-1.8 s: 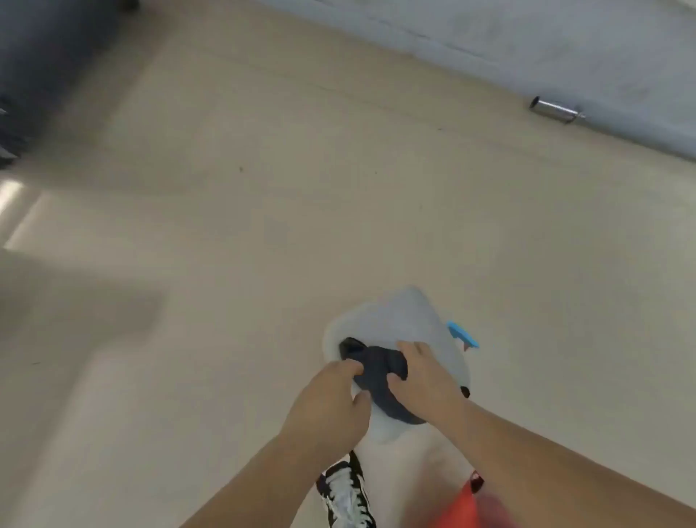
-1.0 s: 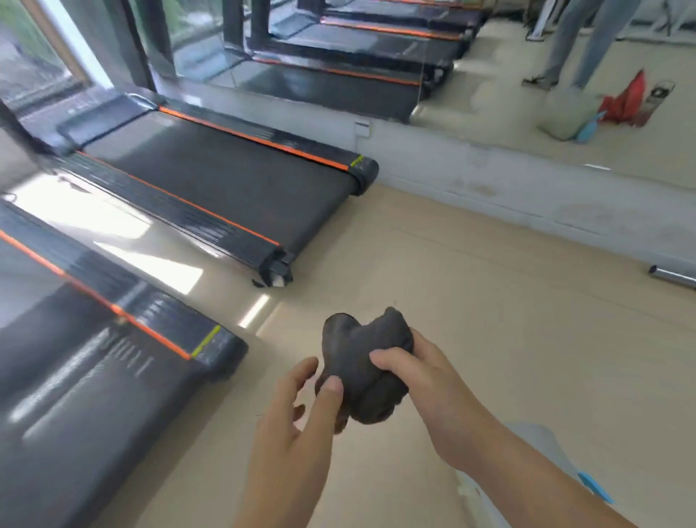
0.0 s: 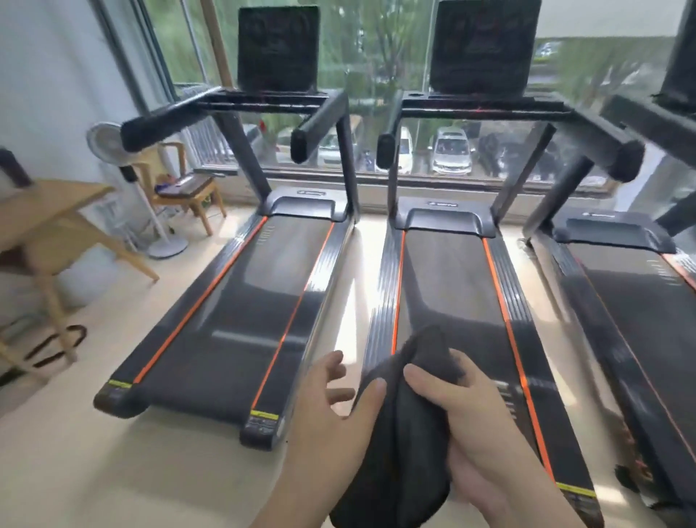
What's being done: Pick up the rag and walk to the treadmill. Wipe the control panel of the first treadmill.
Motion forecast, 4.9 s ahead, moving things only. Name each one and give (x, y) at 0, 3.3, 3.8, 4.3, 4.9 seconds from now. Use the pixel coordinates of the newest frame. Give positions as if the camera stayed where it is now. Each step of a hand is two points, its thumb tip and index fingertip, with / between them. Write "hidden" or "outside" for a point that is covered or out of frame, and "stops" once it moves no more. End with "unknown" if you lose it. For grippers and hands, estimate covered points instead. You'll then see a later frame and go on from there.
dark gray and green rag: (405, 433) (240, 44) (226, 20) (237, 12) (245, 30)
left hand: (388, 379)/(357, 355) (233, 40)/(238, 37) (219, 5)/(225, 18) (243, 12)/(241, 9) (253, 38)/(253, 27)
right hand: (404, 377)/(410, 361) (260, 21)/(256, 24) outside/(264, 4) (270, 6)/(266, 4) (276, 11)/(269, 5)

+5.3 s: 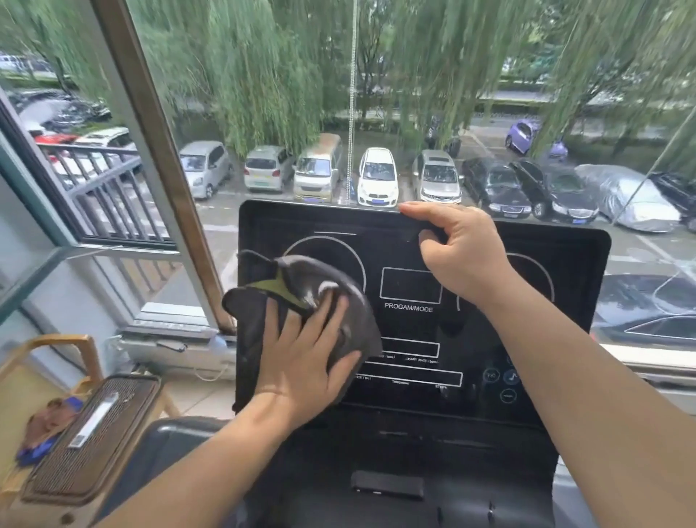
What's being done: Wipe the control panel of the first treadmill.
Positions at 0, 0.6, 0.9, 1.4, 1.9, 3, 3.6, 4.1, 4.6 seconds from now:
dark gray and green rag: (302, 318) (340, 320) (314, 251) (335, 260) (262, 304) (460, 296) (512, 325) (528, 354) (520, 368)
left hand: (349, 348)/(336, 295) (380, 352)/(377, 297) (379, 256)/(350, 211) (398, 275)/(370, 224) (298, 289)/(261, 263) (502, 333)/(502, 281) (527, 358)/(546, 315) (560, 384)/(568, 328) (526, 392)/(565, 346)
right hand: (428, 235)/(401, 206) (429, 228)/(402, 206) (425, 221)/(402, 206) (428, 200)/(403, 204) (420, 204)/(400, 209) (609, 216)/(562, 219) (623, 221)/(571, 220) (627, 223)/(571, 218) (611, 223)/(568, 220)

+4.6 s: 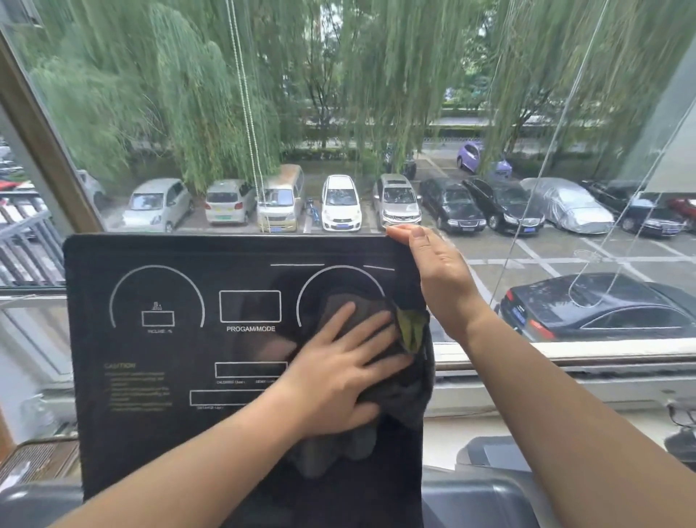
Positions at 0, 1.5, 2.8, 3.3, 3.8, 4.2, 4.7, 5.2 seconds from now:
dark gray and green rag: (364, 376) (388, 408) (392, 419) (390, 434) (389, 466) (335, 488) (198, 488) (95, 439)
left hand: (371, 399)/(403, 348) (381, 415)/(415, 398) (389, 435)/(408, 395) (379, 456)/(400, 421) (367, 491)/(396, 457) (314, 468)/(347, 469) (170, 481)/(216, 463) (62, 464)/(101, 420)
right hand: (413, 229)/(383, 229) (398, 251)/(384, 233) (421, 367)/(402, 383) (406, 376)/(402, 387) (404, 379)/(399, 388) (404, 386)/(404, 375) (381, 413)/(395, 390) (329, 462)/(405, 433)

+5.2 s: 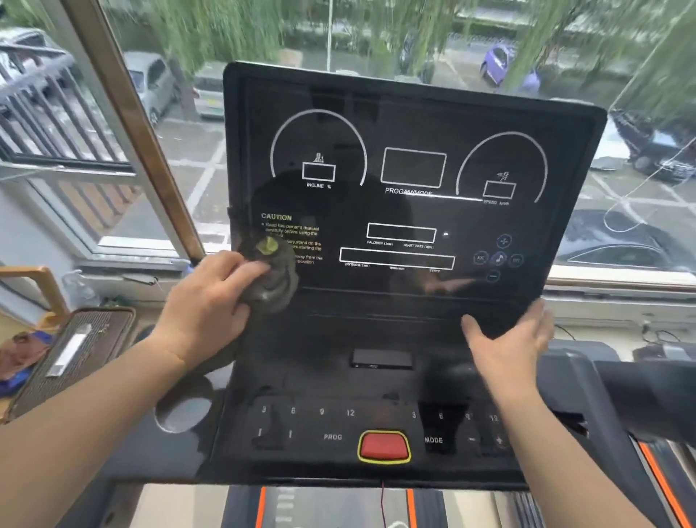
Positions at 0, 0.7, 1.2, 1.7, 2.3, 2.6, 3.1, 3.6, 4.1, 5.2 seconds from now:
dark gray and green rag: (259, 283) (477, 295) (383, 285) (500, 215) (515, 198) (478, 271) (387, 183) (288, 208) (272, 249) (226, 415)
left hand: (237, 299)/(259, 267) (459, 297)/(461, 299) (368, 276)/(386, 271) (487, 211)/(512, 200) (506, 188)/(527, 184) (453, 264)/(487, 255) (375, 201)/(391, 156) (275, 225)/(292, 182) (252, 272)/(277, 237) (240, 403)/(237, 379)
right hand: (463, 320)/(531, 302) (497, 328)/(525, 298) (517, 318)/(535, 301) (539, 309)/(528, 306) (581, 276)/(547, 281) (562, 256)/(557, 242) (535, 261)/(549, 246) (439, 293)/(431, 268) (368, 380)/(351, 373) (306, 474)/(338, 368)

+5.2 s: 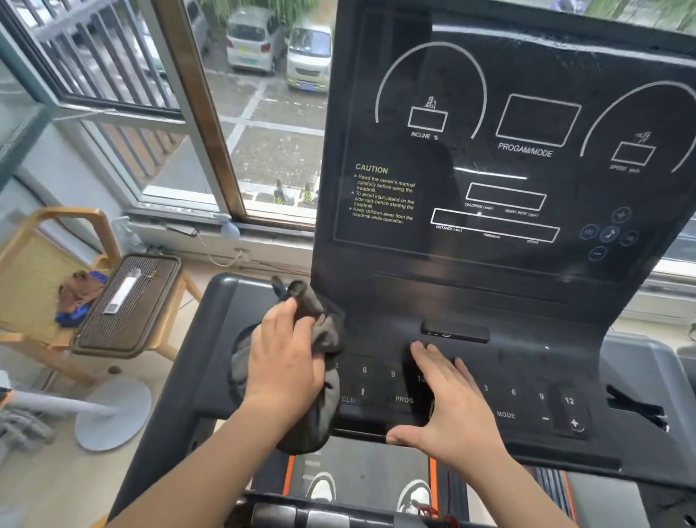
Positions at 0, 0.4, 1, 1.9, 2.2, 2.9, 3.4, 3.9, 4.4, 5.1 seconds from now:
dark gray and green rag: (299, 368) (342, 378) (336, 376) (560, 411) (510, 406) (576, 408) (575, 408) (571, 416) (575, 420) (556, 362)
left hand: (312, 358)/(308, 334) (360, 389)/(378, 352) (364, 372)/(367, 343) (571, 395)/(557, 360) (556, 449)/(545, 404) (615, 414)/(622, 374) (614, 413)/(619, 368) (607, 431)/(607, 384) (615, 446)/(612, 399) (582, 367)/(608, 339)
right hand: (382, 433)/(414, 334) (384, 432)/(412, 336) (460, 450)/(489, 380) (570, 463)/(614, 374) (589, 470)/(610, 402) (607, 462)/(604, 364) (609, 446)/(610, 359) (609, 444)/(609, 360) (619, 463)/(607, 363) (625, 473)/(615, 361)

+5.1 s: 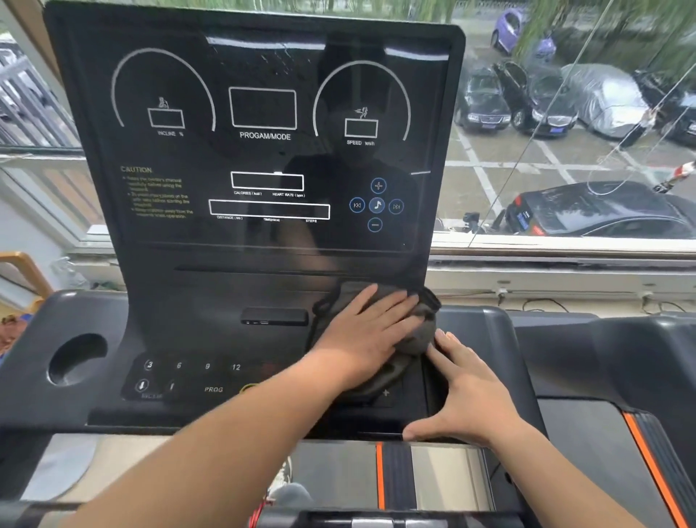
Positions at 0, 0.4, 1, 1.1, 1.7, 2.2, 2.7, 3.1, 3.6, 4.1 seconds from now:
dark gray and green rag: (372, 335) (384, 385) (437, 417) (415, 374) (347, 359) (366, 365) (387, 372) (376, 377) (361, 340) (379, 377)
left hand: (395, 337)/(418, 306) (413, 397)/(419, 363) (427, 356)/(438, 331) (410, 337)/(406, 308) (354, 356)/(343, 332) (374, 363)/(376, 334) (390, 365)/(396, 334) (378, 384)/(387, 348) (367, 353)/(369, 313) (375, 389)/(387, 349)
right hand: (400, 431)/(422, 327) (399, 416)/(413, 334) (428, 375)/(425, 351) (404, 399)/(420, 339) (399, 431)/(420, 324) (397, 432)/(419, 328) (396, 428)/(419, 324) (396, 425)/(420, 322) (397, 428)/(421, 326) (415, 423)/(437, 346)

